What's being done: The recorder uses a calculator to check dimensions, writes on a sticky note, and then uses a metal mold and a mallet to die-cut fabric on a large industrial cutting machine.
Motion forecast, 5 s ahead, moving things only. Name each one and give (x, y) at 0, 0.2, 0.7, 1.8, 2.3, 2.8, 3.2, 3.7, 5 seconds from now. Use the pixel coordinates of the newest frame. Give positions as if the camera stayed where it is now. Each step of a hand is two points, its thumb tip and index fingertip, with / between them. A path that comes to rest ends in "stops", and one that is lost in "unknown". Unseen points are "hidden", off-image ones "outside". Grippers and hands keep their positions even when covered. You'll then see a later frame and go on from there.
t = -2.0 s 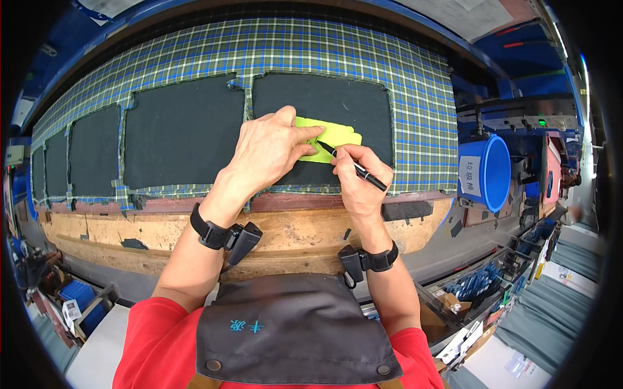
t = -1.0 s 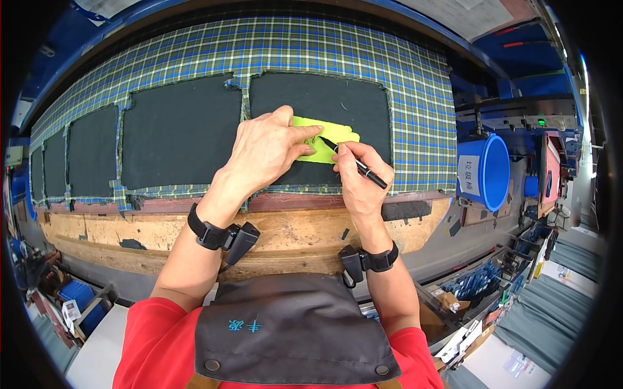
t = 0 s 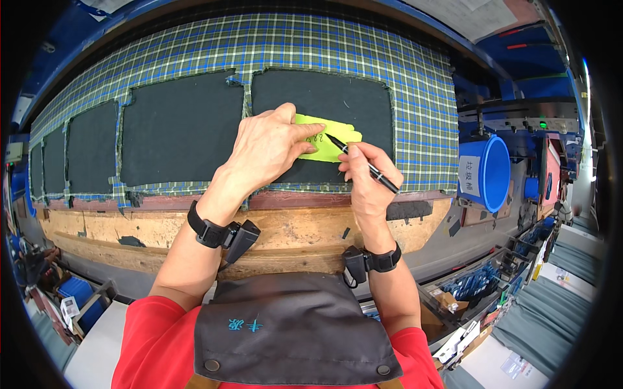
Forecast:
yellow-green sticky note: (327, 138) (326, 141) (326, 141) (326, 141) (326, 138) (378, 146) (410, 351) outside outside
black marker pen: (363, 163) (391, 176) (439, 249) (443, 277) (338, 331) hidden hidden hidden hidden
left hand: (310, 147)/(322, 124) (305, 130)/(312, 92) (358, 298)/(362, 109) (443, 269)/(456, 232) (331, 128)/(334, 113) (395, 126)/(398, 118) (420, 342)/(426, 340) outside outside
right hand: (349, 150)/(349, 146) (382, 158)/(380, 151) (432, 241)/(427, 225) (426, 269)/(422, 265) (332, 333)/(330, 325) (294, 344)/(293, 338) (298, 358)/(300, 351) (291, 359)/(293, 354) (329, 373)/(331, 367)

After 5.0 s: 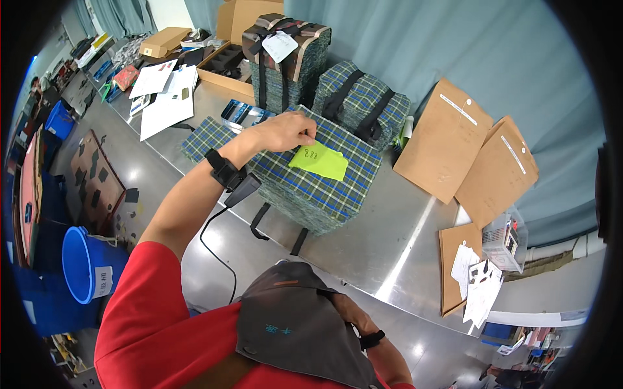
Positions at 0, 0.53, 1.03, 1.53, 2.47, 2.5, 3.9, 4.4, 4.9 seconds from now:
left hand: (311, 142)/(308, 137) (315, 146)/(308, 138) (265, 115)/(258, 110) (183, 360)/(184, 360) outside outside outside outside outside
right hand: (326, 298)/(320, 290) (326, 305)/(317, 293) (342, 315)/(329, 295) (325, 297)/(319, 296) (253, 378)/(253, 373) (249, 383)/(250, 378) unknown

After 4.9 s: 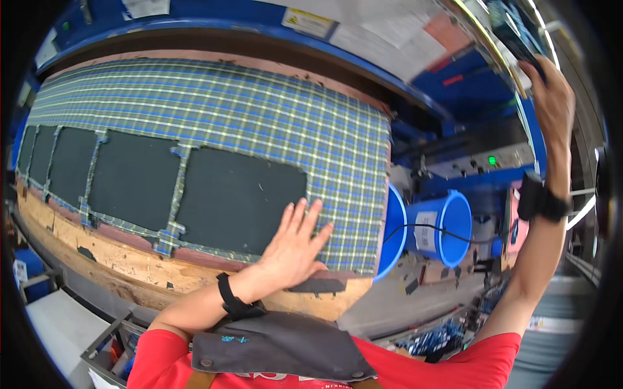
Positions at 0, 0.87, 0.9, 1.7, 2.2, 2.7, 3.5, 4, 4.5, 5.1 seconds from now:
blue metal cutting die with cross brace: (516, 35) (363, 215) (363, 216) (349, 231) (343, 234) stops
left hand: (323, 265)/(331, 223) (305, 262)/(300, 221) (305, 262)/(300, 221) (304, 263)/(301, 218) (300, 264)/(302, 224) (301, 261)/(305, 225) (297, 260)/(300, 224) stops
right hand: (531, 64)/(530, 57) (348, 244)/(356, 244) (349, 243)/(357, 244) (339, 261)/(347, 260) (336, 267)/(342, 264) (338, 264)/(343, 261) (362, 245)/(378, 221) (356, 247)/(371, 222) stops

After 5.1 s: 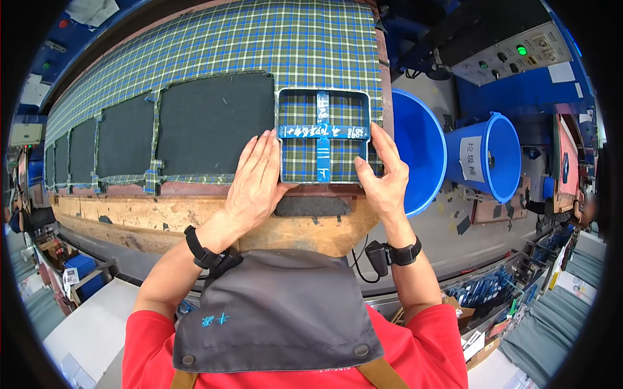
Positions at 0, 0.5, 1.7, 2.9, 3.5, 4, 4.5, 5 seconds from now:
left hand: (287, 181)/(278, 138) (289, 186)/(279, 137) (281, 190)/(274, 140) (285, 186)/(274, 137) (288, 186)/(276, 138) (288, 186)/(277, 136) (274, 183)/(262, 138) (274, 185)/(268, 144)
right hand: (360, 161)/(373, 127) (361, 165)/(377, 128) (365, 175)/(379, 137) (368, 168)/(378, 132) (368, 166)/(376, 131) (365, 166)/(376, 132) (369, 157)/(373, 128) (505, 102)/(503, 99)

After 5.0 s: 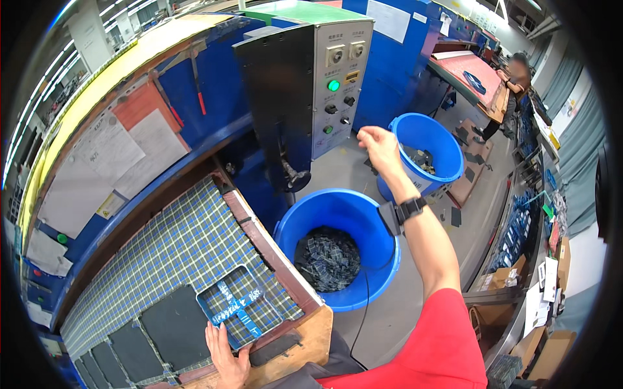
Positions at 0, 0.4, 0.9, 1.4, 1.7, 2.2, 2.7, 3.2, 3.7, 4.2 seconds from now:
right hand: (360, 134)/(360, 132) (354, 106)/(360, 105) (350, 115)/(357, 115) (289, 278)/(285, 256) (281, 308)/(276, 278) (284, 307)/(276, 279) (286, 310)/(277, 280) (284, 313)/(276, 281) (285, 305)/(274, 281) (280, 295)/(271, 276)

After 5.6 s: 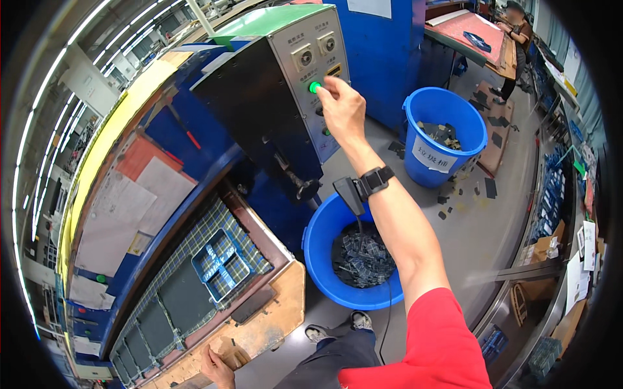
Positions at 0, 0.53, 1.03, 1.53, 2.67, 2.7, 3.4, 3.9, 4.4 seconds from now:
sliding wooden cutting table: (219, 345) (222, 335) (222, 335) (222, 335) (184, 358) (186, 359) (193, 349) (164, 354) (145, 369)
left hand: (210, 353)/(208, 348) (206, 358)/(199, 350) (198, 356)/(191, 348) (199, 350)/(193, 340) (216, 334)/(212, 330) (216, 334)/(213, 330) (166, 373)/(163, 369) (107, 370)/(103, 366) (97, 359)/(92, 362)
right hand: (316, 90)/(321, 85) (304, 61)/(322, 52) (311, 63)/(328, 52) (312, 63)/(328, 51) (245, 331)/(240, 323) (241, 339)/(236, 331) (208, 341)/(212, 341) (186, 321)/(189, 314) (130, 318)/(104, 311)

